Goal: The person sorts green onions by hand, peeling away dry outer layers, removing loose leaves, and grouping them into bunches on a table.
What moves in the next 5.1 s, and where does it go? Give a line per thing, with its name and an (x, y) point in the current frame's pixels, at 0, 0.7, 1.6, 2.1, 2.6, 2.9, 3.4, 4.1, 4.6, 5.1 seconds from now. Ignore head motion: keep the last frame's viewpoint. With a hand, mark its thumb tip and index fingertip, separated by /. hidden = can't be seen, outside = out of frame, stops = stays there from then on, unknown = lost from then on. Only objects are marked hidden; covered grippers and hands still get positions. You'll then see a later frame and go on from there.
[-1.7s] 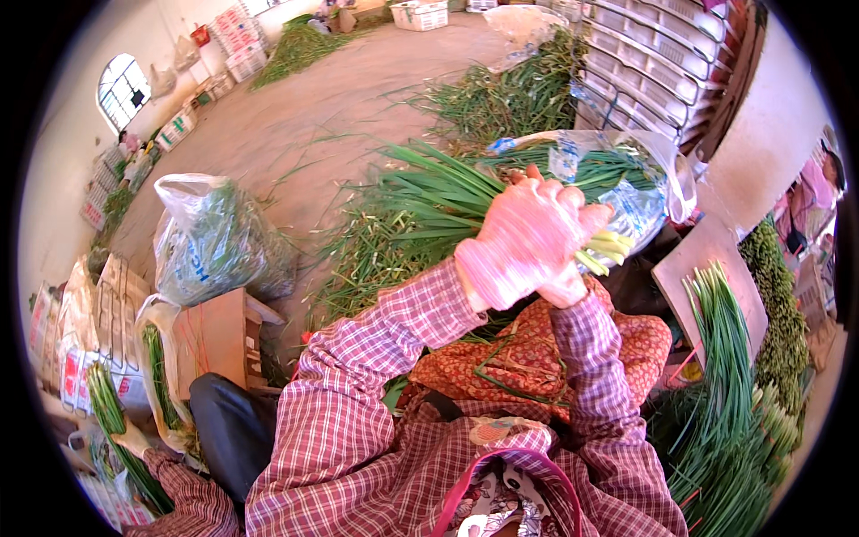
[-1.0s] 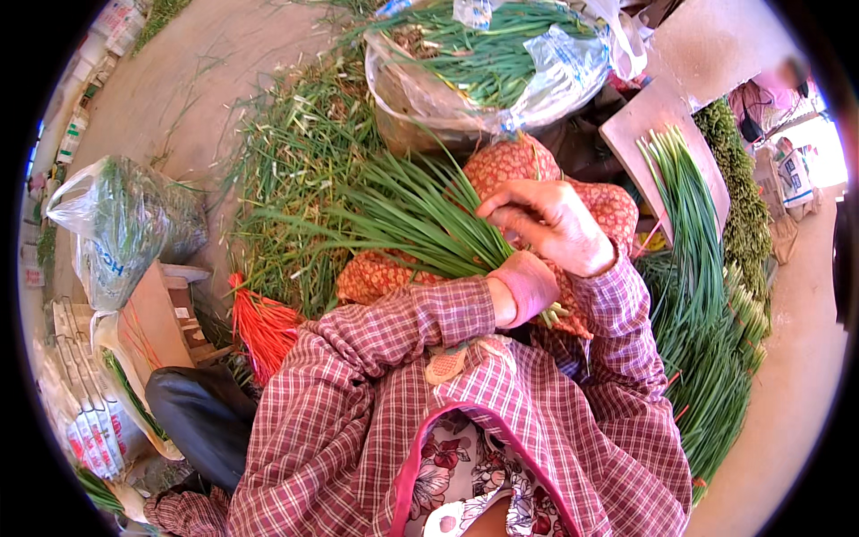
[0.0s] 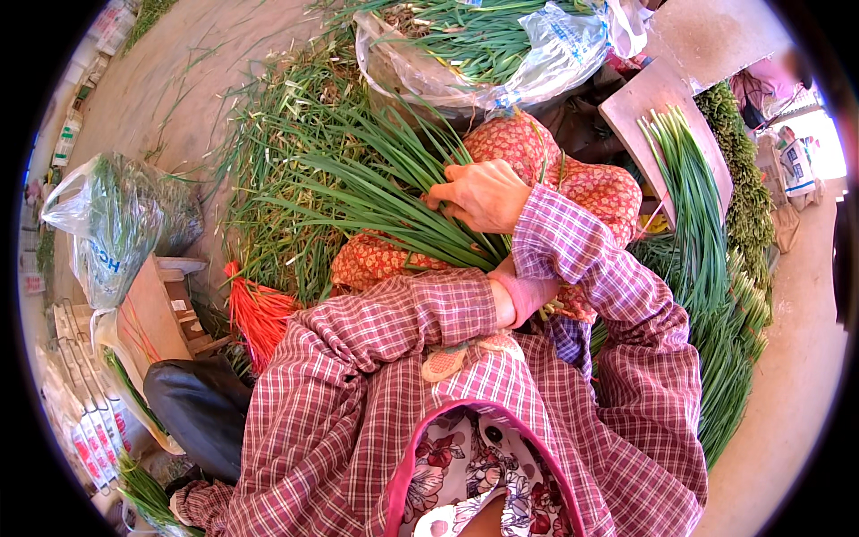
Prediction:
trimmed bunch of green onions: (423, 215) (438, 214) outside (760, 159) (689, 190) (710, 170) hidden hidden hidden hidden
clear plastic bag with blue print holding green onions: (490, 54) (490, 54) (490, 54) (490, 54) (494, 57) (464, 53) (482, 69) (507, 59) (510, 65) (513, 63)
bunch of untrimmed green onions: hidden hidden hidden hidden hidden hidden hidden outside outside (503, 1)
left hand: (554, 275)/(562, 263) (539, 285)/(539, 281) unknown
right hand: (453, 212)/(436, 200) (457, 154)/(459, 146) (394, 140)/outside (748, 166)/(765, 146) (683, 188)/(712, 160) (587, 29)/(576, 19) outside outside outside outside

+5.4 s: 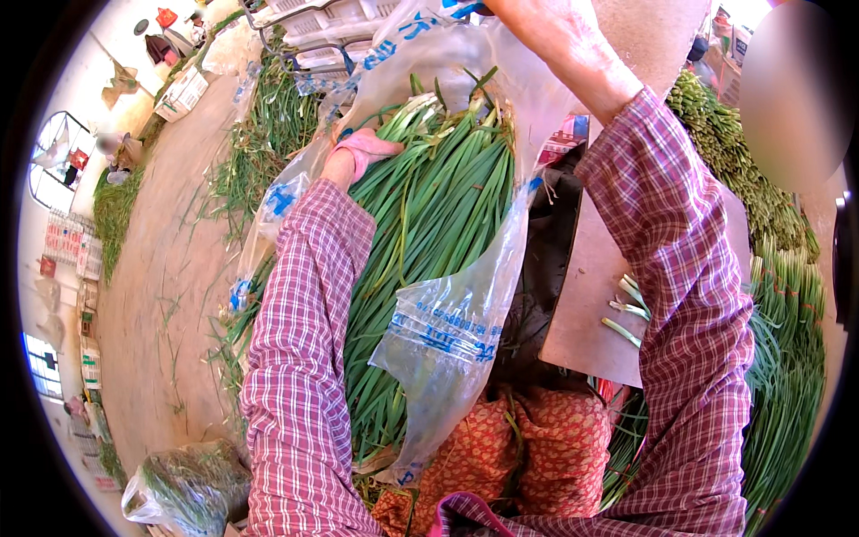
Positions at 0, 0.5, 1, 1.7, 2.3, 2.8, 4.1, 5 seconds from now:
clear plastic bag with blue print holding green onions: (427, 255) (438, 275) (364, 450) outside stops
bunch of untrimmed green onions: (373, 164) (348, 212) (350, 290) (340, 328) (334, 285) (310, 261) (280, 489) (209, 519)
left hand: (399, 150)/(385, 149) (345, 218)/(351, 186) (361, 291)/(359, 229) (363, 332)/(355, 290) (391, 382)/(390, 359) (390, 391)/(375, 365) (300, 505)/(269, 416) outside/(185, 473)
right hand: outside (507, 8)/(510, 8) (497, 164)/(502, 154) (384, 374)/(366, 264) (385, 283)/(401, 237) (387, 237)/(410, 184) (253, 479)/(184, 447) unknown

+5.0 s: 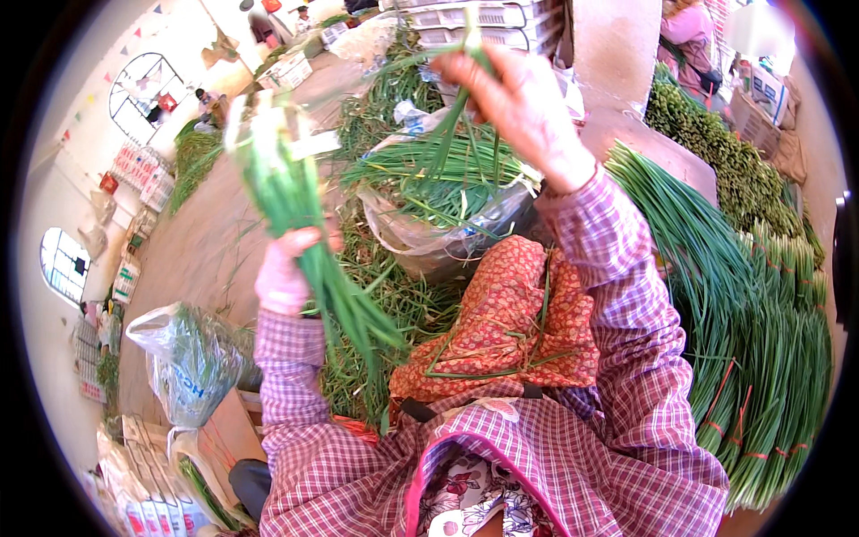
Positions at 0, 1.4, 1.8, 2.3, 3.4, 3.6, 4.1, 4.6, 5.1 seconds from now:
bunch of untrimmed green onions: (306, 235) (313, 337) (320, 337) (321, 323) (337, 319) (330, 331) (335, 327) (310, 350) (331, 336)
left hand: (309, 229)/(315, 199) (302, 333)/(327, 291) (317, 336)/(323, 320) (318, 323)/(332, 300) (337, 323)/(351, 307) (331, 333)/(347, 316) (339, 328)/(350, 315) (303, 360)/(315, 341) (333, 350)/(353, 327)
right hand: (455, 63)/(446, 57) (329, 261)/(326, 247) (369, 198)/(373, 196) (396, 365)/(375, 356) (462, 343)/(433, 323) (390, 275)/(368, 251) (364, 271)/(367, 262) (469, 142)/(474, 139) (387, 204)/(376, 225)

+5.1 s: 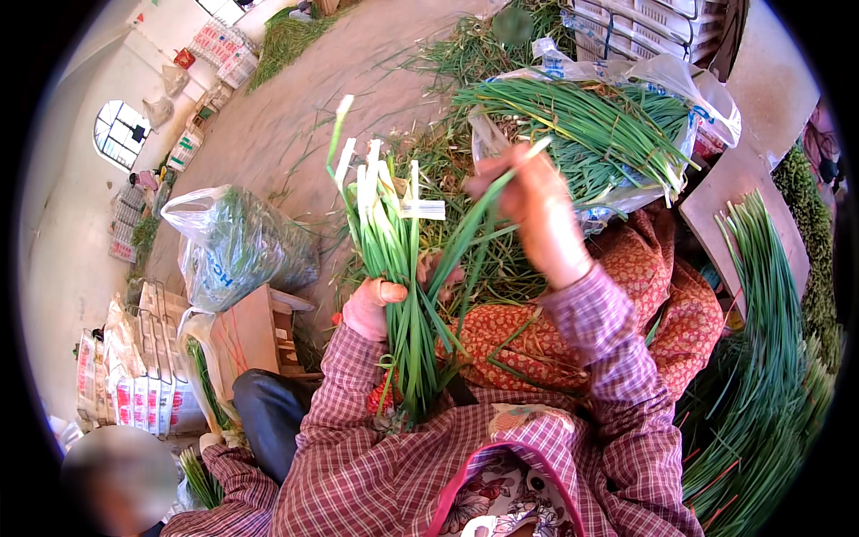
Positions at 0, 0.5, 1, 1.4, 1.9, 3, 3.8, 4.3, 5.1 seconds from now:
bunch of untrimmed green onions: (400, 275) (417, 260) (334, 200) (357, 178) (403, 217) (396, 244) (404, 244) (399, 247) (386, 262)
bunch of peeled green onions: (490, 201) (466, 199) (621, 108) (482, 166) (462, 180) (527, 201) (487, 192) (476, 193) (506, 205)
left hand: (398, 294)/(428, 271) (419, 281)/(436, 249) (314, 192)/(330, 180) (353, 171)/(373, 156) (391, 208)/(415, 196) (403, 238)/(405, 217) (410, 235)/(426, 224) (400, 238)/(420, 224) (384, 256)/(404, 240)
right hand: (523, 146)/(499, 165) (436, 203)/(433, 196) (653, 66)/(647, 79) (426, 144)/(448, 134) (417, 188)/(430, 162) (468, 182)/(485, 169) (438, 184)/(455, 171) (427, 195)/(448, 180) (445, 196)/(462, 181)

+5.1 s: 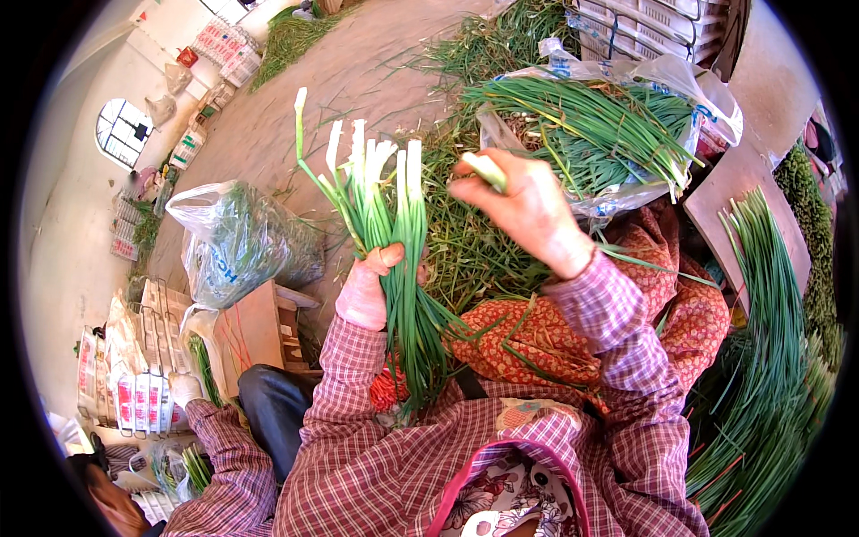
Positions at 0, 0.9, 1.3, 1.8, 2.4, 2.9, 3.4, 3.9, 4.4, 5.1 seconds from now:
bunch of untrimmed green onions: (396, 255) (399, 252) (415, 249) (409, 248) (404, 246) (414, 245) (391, 236) (400, 229) (427, 224) (407, 226)
bunch of peeled green onions: (517, 199) (547, 175) (499, 231) (512, 224) (501, 239) (494, 234) (565, 186) (515, 196) (509, 201) (503, 194)
left hand: (395, 248)/(413, 233) (401, 245)/(416, 235) (417, 231)/(431, 211) (409, 234)/(427, 228) (405, 234)/(420, 223) (428, 238)/(429, 216) (409, 225)/(407, 209) (405, 212)/(422, 206) (429, 212)/(441, 210) (419, 211)/(426, 206)
right hand: (457, 189)/(473, 174) (511, 161)/(521, 140) (449, 216)/(450, 207) (478, 176)/(479, 185) (457, 205)/(461, 194) (434, 194)/(450, 173) (563, 115)/(560, 106) (488, 128)/(487, 128) (453, 156)/(456, 147) (463, 170)/(472, 150)

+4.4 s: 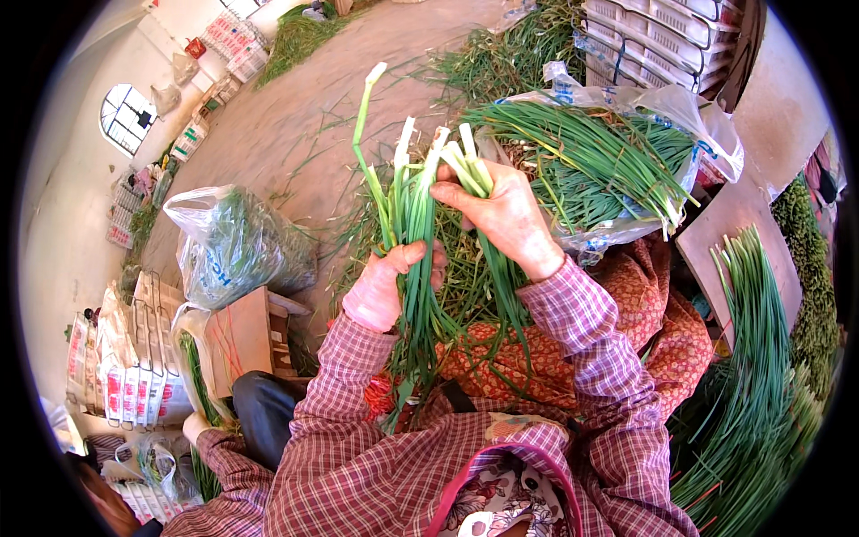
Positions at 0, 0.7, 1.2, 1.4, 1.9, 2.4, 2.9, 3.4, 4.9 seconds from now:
bunch of untrimmed green onions: (413, 252) (395, 252) (373, 273) (376, 274) (367, 278) (388, 266) (387, 265) (373, 264) (339, 231)
bunch of peeled green onions: (494, 235) (489, 225) (468, 223) (477, 224) (515, 208) (464, 258) (466, 257) (477, 246) (535, 166)
left hand: (415, 242)/(428, 238) (406, 239)/(414, 232) (389, 264)/(391, 257) (395, 265)/(397, 266) (364, 268)/(380, 265) (393, 247)/(401, 224) (402, 248)/(406, 227) (373, 244)/(387, 240) (355, 228)/(360, 223)
right hand: (441, 190)/(445, 179) (451, 201)/(461, 181) (420, 220)/(431, 186) (429, 211)/(433, 197) (478, 171)/(483, 144) (409, 219)/(412, 213) (419, 235)/(426, 217) (452, 191)/(450, 201) (517, 81)/(510, 86)

